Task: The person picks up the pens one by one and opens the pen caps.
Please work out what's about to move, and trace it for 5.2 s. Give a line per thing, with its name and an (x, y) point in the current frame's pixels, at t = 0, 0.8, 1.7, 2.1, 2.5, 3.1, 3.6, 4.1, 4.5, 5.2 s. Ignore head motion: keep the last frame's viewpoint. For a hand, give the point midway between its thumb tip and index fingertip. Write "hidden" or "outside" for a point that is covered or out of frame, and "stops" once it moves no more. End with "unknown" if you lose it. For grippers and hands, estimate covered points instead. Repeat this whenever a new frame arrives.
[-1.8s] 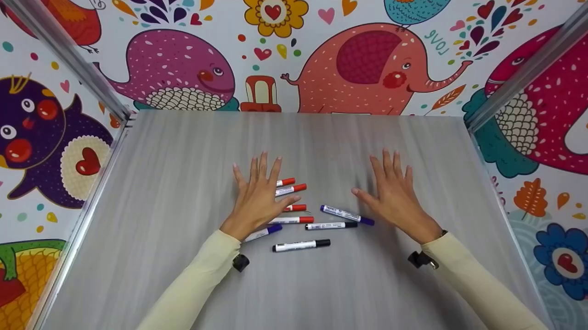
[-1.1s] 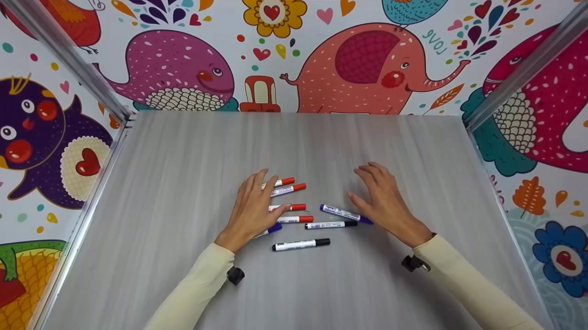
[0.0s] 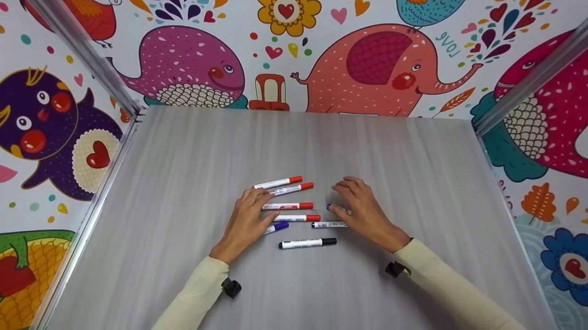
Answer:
white marker with red end: (279, 206) (279, 206) (279, 206) (280, 206) (282, 205) (289, 205) (298, 201) (311, 201) (320, 201) (333, 204)
red marker cap: (306, 206) (306, 206) (306, 206) (305, 202) (305, 202) (306, 202) (316, 197) (329, 196) (338, 198) (347, 200)
left hand: (276, 208) (277, 211) (277, 213) (277, 213) (282, 211) (289, 210) (296, 208) (307, 207) (315, 207) (327, 208)
right hand: (330, 203) (316, 208) (306, 210) (306, 209) (306, 207) (305, 207) (318, 202) (328, 203) (336, 205) (344, 207)

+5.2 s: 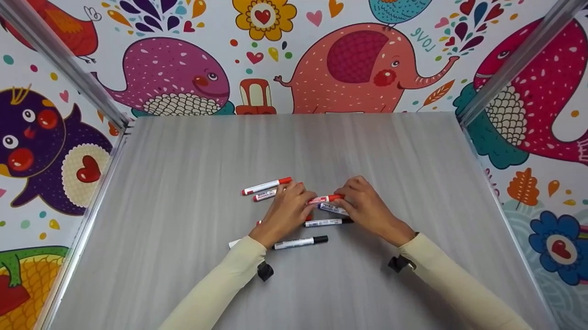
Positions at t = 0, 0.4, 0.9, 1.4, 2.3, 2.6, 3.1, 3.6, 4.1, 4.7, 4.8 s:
white marker with red end: (315, 201) (318, 204) (320, 204) (322, 207) (324, 209) (325, 209) (325, 211) (325, 212) (324, 213) (295, 195) (293, 195)
red marker cap: (335, 197) (336, 203) (333, 203) (334, 204) (335, 207) (335, 207) (334, 209) (334, 211) (333, 212) (346, 199) (347, 200)
left hand: (317, 206) (319, 209) (322, 211) (326, 215) (329, 216) (330, 215) (329, 218) (329, 219) (327, 220) (300, 202) (296, 204)
right hand: (333, 204) (330, 212) (327, 211) (327, 215) (330, 218) (330, 219) (331, 222) (331, 223) (329, 224) (339, 207) (340, 207)

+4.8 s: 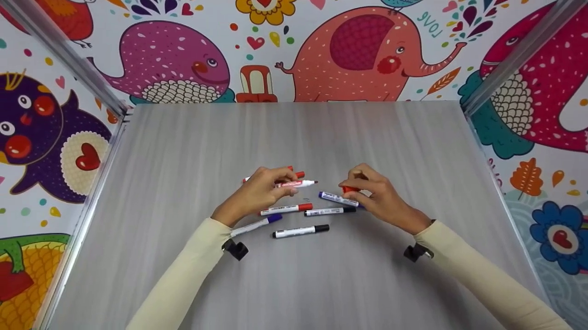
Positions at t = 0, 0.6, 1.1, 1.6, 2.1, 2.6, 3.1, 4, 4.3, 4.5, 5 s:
white marker with red end: (294, 184) (283, 183) (268, 181) (255, 181) (246, 181) (237, 182) (226, 183) (220, 181) stops
red marker cap: (349, 189) (361, 181) (366, 181) (372, 179) (376, 179) (382, 180) (386, 181) (392, 178) stops
left hand: (298, 193) (286, 189) (273, 188) (261, 187) (252, 186) (242, 187) (233, 188) (225, 185) stops
right hand: (341, 196) (355, 187) (361, 188) (367, 187) (372, 187) (378, 188) (381, 189) (388, 184) stops

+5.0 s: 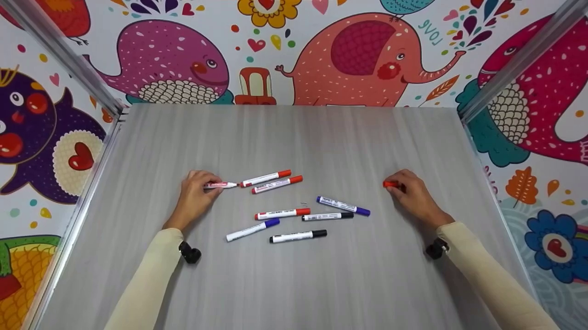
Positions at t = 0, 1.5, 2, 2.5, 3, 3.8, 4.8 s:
white marker with red end: (260, 179) (260, 179) (260, 179) (263, 178) (261, 176) (275, 181) (306, 194)
red marker cap: (285, 173) (285, 173) (285, 173) (284, 171) (281, 168) (299, 177) (331, 191)
left hand: (221, 190) (237, 185) (252, 185) (255, 185) (253, 183) (266, 186) (295, 197)
right hand: (386, 190) (376, 184) (368, 188) (361, 191) (349, 191) (342, 190) (330, 197)

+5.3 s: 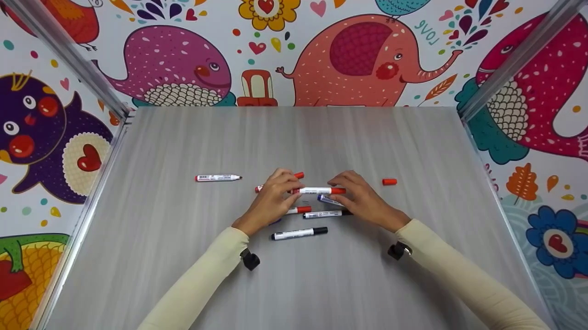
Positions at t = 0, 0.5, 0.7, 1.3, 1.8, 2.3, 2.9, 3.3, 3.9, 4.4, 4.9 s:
white marker with red end: (312, 191) (314, 192) (314, 193) (314, 197) (313, 202) (315, 203) (315, 204) (317, 208) (320, 211) (320, 213) (321, 216)
red marker cap: (338, 191) (341, 191) (341, 191) (341, 195) (340, 197) (338, 201) (338, 204) (339, 208) (339, 210) stops
left hand: (303, 195) (306, 198) (307, 199) (307, 204) (308, 210) (314, 213) (317, 213) (317, 217) (322, 219) (322, 220) (324, 223)
right hand: (328, 197) (331, 200) (330, 201) (330, 204) (330, 207) (328, 210) (329, 212) (333, 219) (333, 221) (332, 222) (335, 227)

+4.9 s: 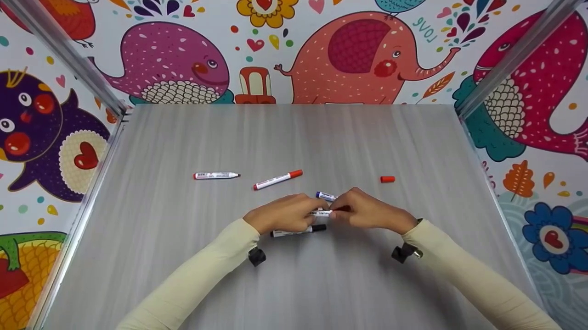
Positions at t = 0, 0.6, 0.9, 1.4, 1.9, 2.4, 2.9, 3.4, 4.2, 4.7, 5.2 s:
white marker with red end: (320, 214) (319, 210) (320, 209) (320, 210) (316, 208) (299, 202) (298, 198) (295, 200) (272, 197) (260, 197) (252, 196)
red marker cap: (338, 211) (338, 209) (337, 209) (336, 211) (337, 208) (351, 197) (351, 195) (350, 195) (365, 187) (370, 186) (372, 186)
left hand: (322, 220) (325, 217) (325, 217) (327, 215) (317, 214) (305, 211) (301, 207) (297, 208) (275, 204) (263, 203) (256, 202)
right hand: (333, 224) (329, 219) (326, 215) (327, 217) (332, 214) (341, 206) (344, 203) (347, 202) (362, 194) (367, 193) (369, 194)

